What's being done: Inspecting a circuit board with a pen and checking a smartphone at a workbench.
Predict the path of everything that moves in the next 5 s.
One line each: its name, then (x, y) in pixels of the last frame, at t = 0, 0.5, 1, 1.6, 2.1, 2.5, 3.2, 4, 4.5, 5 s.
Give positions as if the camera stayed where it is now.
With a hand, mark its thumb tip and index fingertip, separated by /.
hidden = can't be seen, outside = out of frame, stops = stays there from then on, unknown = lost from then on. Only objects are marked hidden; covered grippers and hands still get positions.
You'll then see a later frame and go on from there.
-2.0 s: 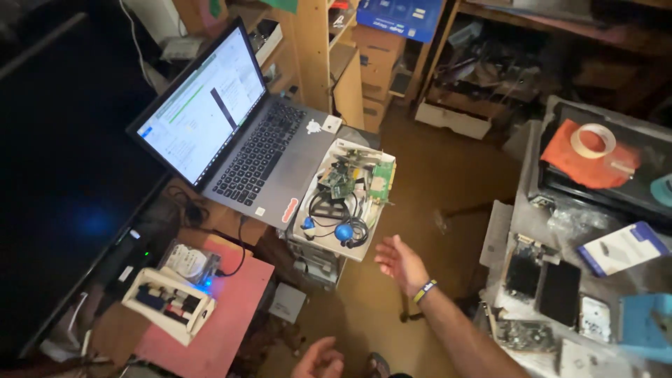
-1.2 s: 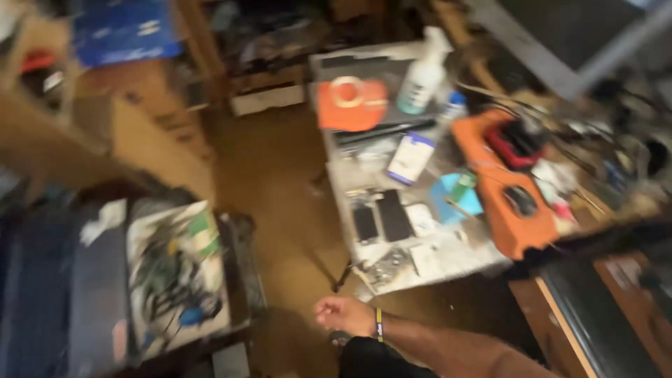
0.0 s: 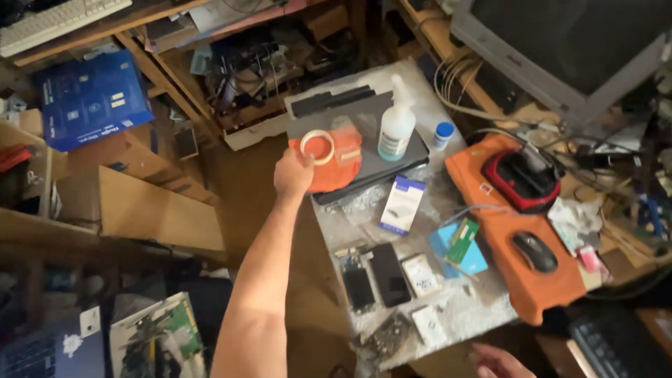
masking tape roll: (317, 147) (338, 172) (333, 310) (323, 349) (312, 360) outside (302, 369) hidden hidden hidden
strip of masking tape: hidden hidden hidden hidden hidden (336, 369) (351, 351) (367, 337) (397, 336) (414, 328)
left hand: (310, 155)/(299, 160) (314, 165)/(314, 171) (282, 290)/(293, 290) (281, 343)/(279, 341) (311, 372)/(306, 318) outside/(323, 356) (317, 364)/(340, 334) (341, 333)/(342, 329) (376, 329)/(375, 326) (386, 327)/(385, 327)
right hand: (479, 369)/(475, 346) (475, 295)/(469, 276) (397, 321)/(390, 308) (368, 328)/(374, 334) (360, 339)/(371, 344) (366, 350)/(375, 352) (383, 344)/(390, 351) (389, 339)/(395, 340) (390, 343)/(400, 334) (408, 332)/(410, 337)

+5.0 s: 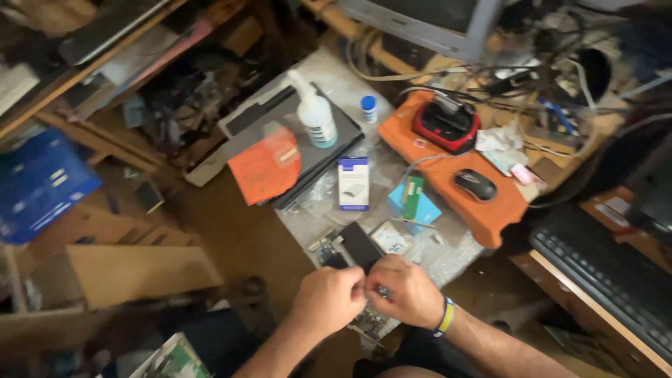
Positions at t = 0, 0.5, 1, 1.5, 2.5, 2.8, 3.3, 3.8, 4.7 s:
masking tape roll: hidden hidden (308, 220) (248, 175) (259, 180) stops
strip of masking tape: (375, 283) (385, 270) (396, 255) (432, 211) (414, 193) (413, 188) (411, 186) (412, 190) (412, 192)
left hand: (354, 292)/(353, 292) (353, 264)/(354, 266) (307, 231)/(311, 217) (271, 180)/(271, 157) (408, 203)/(410, 198) (408, 197)/(407, 200) (411, 197)/(411, 200) (412, 204)/(410, 203) (421, 217)/(411, 197)
right hand: (368, 288)/(371, 292) (370, 277)/(369, 278) (404, 257)/(404, 251) (449, 214)/(447, 208) (421, 187)/(418, 185) (418, 188)/(420, 185) (415, 191)/(417, 185) (414, 194)/(418, 190) (419, 188)/(421, 176)

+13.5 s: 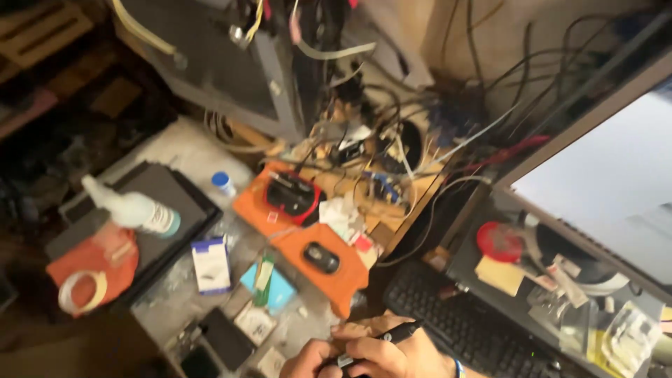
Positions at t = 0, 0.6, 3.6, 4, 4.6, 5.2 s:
thick black marker: (380, 341) (339, 356) hidden hidden hidden hidden
right hand: (356, 371)/(346, 345) outside/(314, 359) outside (460, 306)/(477, 301) (384, 327)/(381, 315) (366, 295)/(355, 283)

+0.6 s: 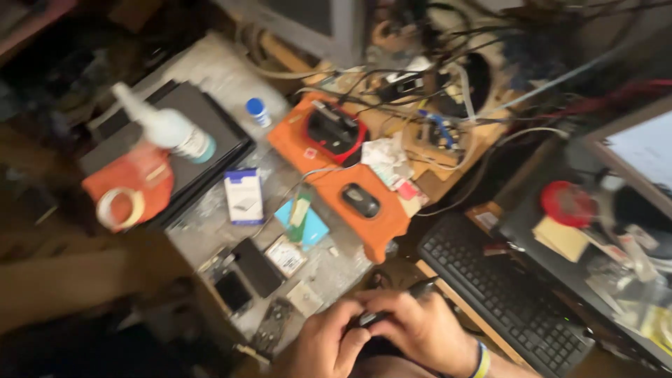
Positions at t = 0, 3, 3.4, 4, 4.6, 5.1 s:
right hand: (371, 329)/(370, 303) outside (534, 266)/(547, 263) (443, 278)/(437, 266) (428, 244)/(413, 230) (440, 260)/(426, 249)

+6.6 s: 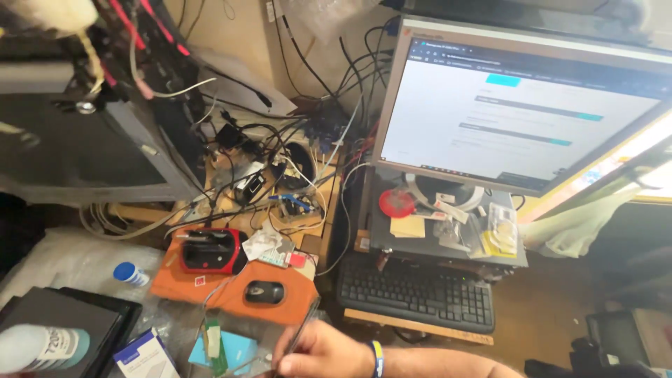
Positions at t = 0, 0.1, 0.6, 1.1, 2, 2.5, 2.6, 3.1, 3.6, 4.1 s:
strip of masking tape: (213, 341) (213, 341) (213, 341) (213, 341) (213, 341) (213, 341) (213, 341) (213, 341) outside outside
green circuit board with metal bracket: (215, 348) (215, 348) (215, 348) (215, 348) (215, 348) (215, 348) (215, 348) (215, 348) outside outside
slim black pen: (297, 334) (296, 348) outside outside outside outside outside (262, 368) outside outside
right hand: (284, 359)/(281, 361) outside outside outside outside outside outside (255, 377)/(253, 365) outside outside

